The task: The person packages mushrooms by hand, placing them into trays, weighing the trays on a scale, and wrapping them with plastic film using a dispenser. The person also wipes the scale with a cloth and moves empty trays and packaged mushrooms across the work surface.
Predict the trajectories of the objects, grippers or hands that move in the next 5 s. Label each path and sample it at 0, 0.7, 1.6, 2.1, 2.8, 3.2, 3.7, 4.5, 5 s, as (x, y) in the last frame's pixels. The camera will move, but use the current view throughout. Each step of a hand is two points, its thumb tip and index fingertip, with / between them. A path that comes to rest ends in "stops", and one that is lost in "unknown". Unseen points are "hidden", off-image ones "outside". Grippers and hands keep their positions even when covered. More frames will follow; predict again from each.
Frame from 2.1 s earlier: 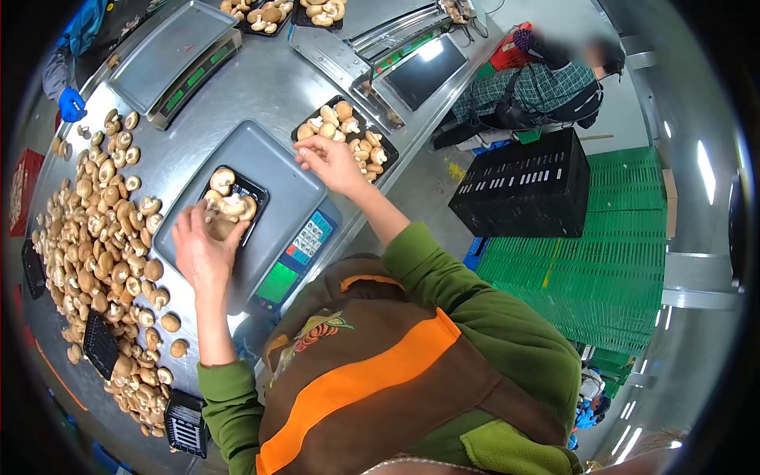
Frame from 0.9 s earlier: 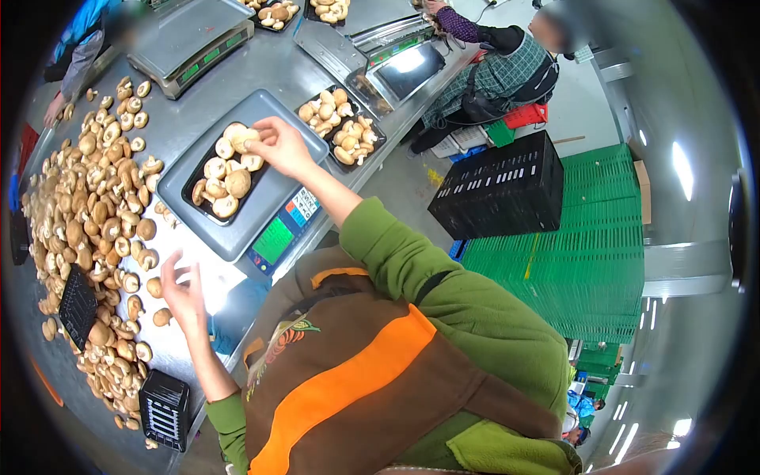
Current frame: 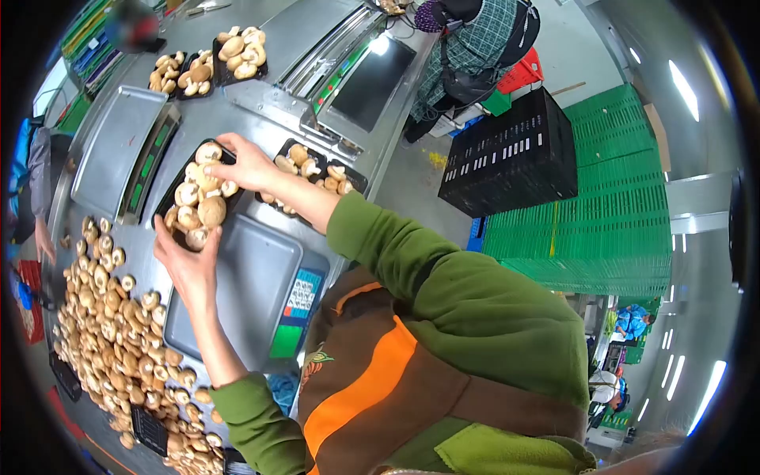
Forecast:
black plastic tray of mushrooms: (198, 196) (241, 161) (237, 155) stops
black plastic tray: (150, 430) (150, 430) (150, 430) (150, 430) (223, 413) (227, 395) (176, 382) (185, 395) (211, 349)
small brown mushroom: hidden hidden hidden hidden hidden hidden hidden (167, 307) (203, 237)
large pale mushroom: hidden hidden hidden hidden hidden hidden hidden (199, 375) (229, 326)
left hand: (214, 230)/(157, 217) (213, 178)/(195, 176) (195, 474)/(191, 470) outside (238, 431)/(235, 424) (200, 432)/(215, 418) (151, 411)/(156, 408) (173, 427)/(161, 419) (204, 372)/(186, 365)
right hand: (210, 174)/(223, 141) (254, 145)/(267, 132) (283, 402)/(269, 393) (211, 427)/(210, 416) (210, 412)/(214, 406) (219, 375)/(225, 374) (158, 359)/(156, 355) (191, 374)/(177, 365) (237, 313)/(216, 295)

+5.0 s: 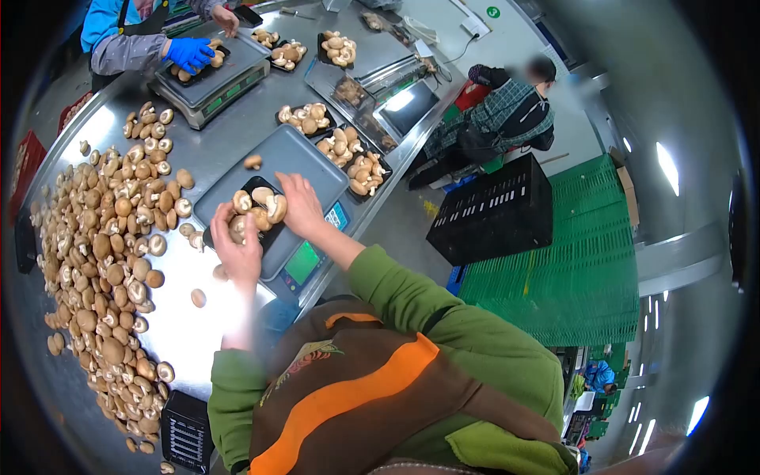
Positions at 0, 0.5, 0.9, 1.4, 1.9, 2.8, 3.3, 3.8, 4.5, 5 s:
small brown mushroom: (253, 162) (253, 162) (253, 162) (268, 149) (281, 147) (241, 178) (184, 292) hidden hidden hidden
large pale mushroom: (275, 208) (293, 202) (293, 202) (293, 202) (296, 202) (248, 211) stops
left hand: (247, 217)/(229, 206) (175, 255)/(173, 250) (193, 349)/(189, 347) (195, 317)/(189, 315) (319, 216)/(306, 190) (232, 198)/(232, 186) (180, 264)/(181, 260) (194, 253)/(194, 253) (199, 219)/(183, 214) (199, 250)/(176, 247)
right hand: (286, 202)/(280, 175) (315, 164)/(309, 150) (294, 140)/(294, 115) (283, 159)/(279, 139) (287, 155)/(293, 135) (281, 174)/(272, 152) (295, 162)/(294, 157) (282, 188)/(270, 172) (309, 157)/(307, 146) (277, 190)/(276, 169)

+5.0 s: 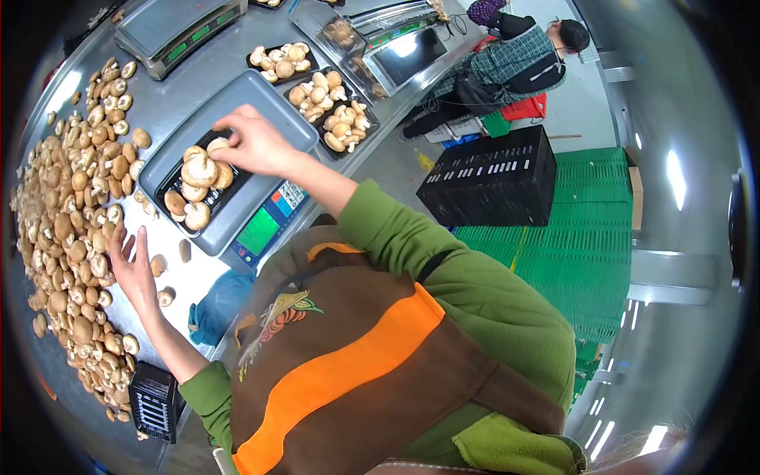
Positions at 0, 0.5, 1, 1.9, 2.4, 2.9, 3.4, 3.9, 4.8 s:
black plastic tray: (203, 180) (203, 180) (200, 187) (224, 116) (247, 23) (258, 41) stops
left hand: (139, 231)/(121, 227) (198, 226)/(163, 208) (203, 226)/(162, 207) (230, 154)/(189, 98) (245, 34)/outside (248, 49)/(224, 30) (120, 211)/(101, 210) (139, 336)/(129, 325) (189, 349)/(179, 337)
right hand: (218, 157)/(220, 130) (203, 158)/(199, 144) (182, 163)/(174, 162) (243, 81)/(252, 68) (268, 4)/(272, 3) (282, 22)/(290, 25) (214, 239)/(205, 237) (234, 301)/(224, 288) (154, 399)/(153, 386)

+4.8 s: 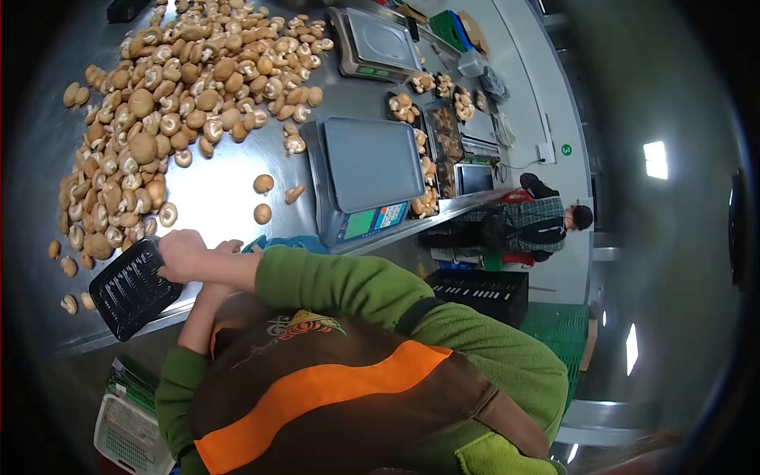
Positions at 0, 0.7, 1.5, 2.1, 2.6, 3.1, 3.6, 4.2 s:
black plastic tray: (135, 286) (155, 207) (138, 259) (252, 169) (253, 190) (228, 146) (262, 146) (372, 158)
left hand: (250, 261)/(244, 246) (300, 206)/(306, 176) (266, 219)/(264, 203) (217, 201)/(211, 200) (180, 170)/(187, 172) (199, 105)/(183, 110) (233, 126)/(220, 122) (298, 123)/(298, 129)
right hand: (164, 274)/(175, 262) (199, 198)/(216, 203) (169, 209)/(183, 209) (288, 142)/(292, 153) (283, 162)/(290, 167) (254, 110)/(254, 108) (305, 128)/(301, 132) (402, 163)/(396, 163)

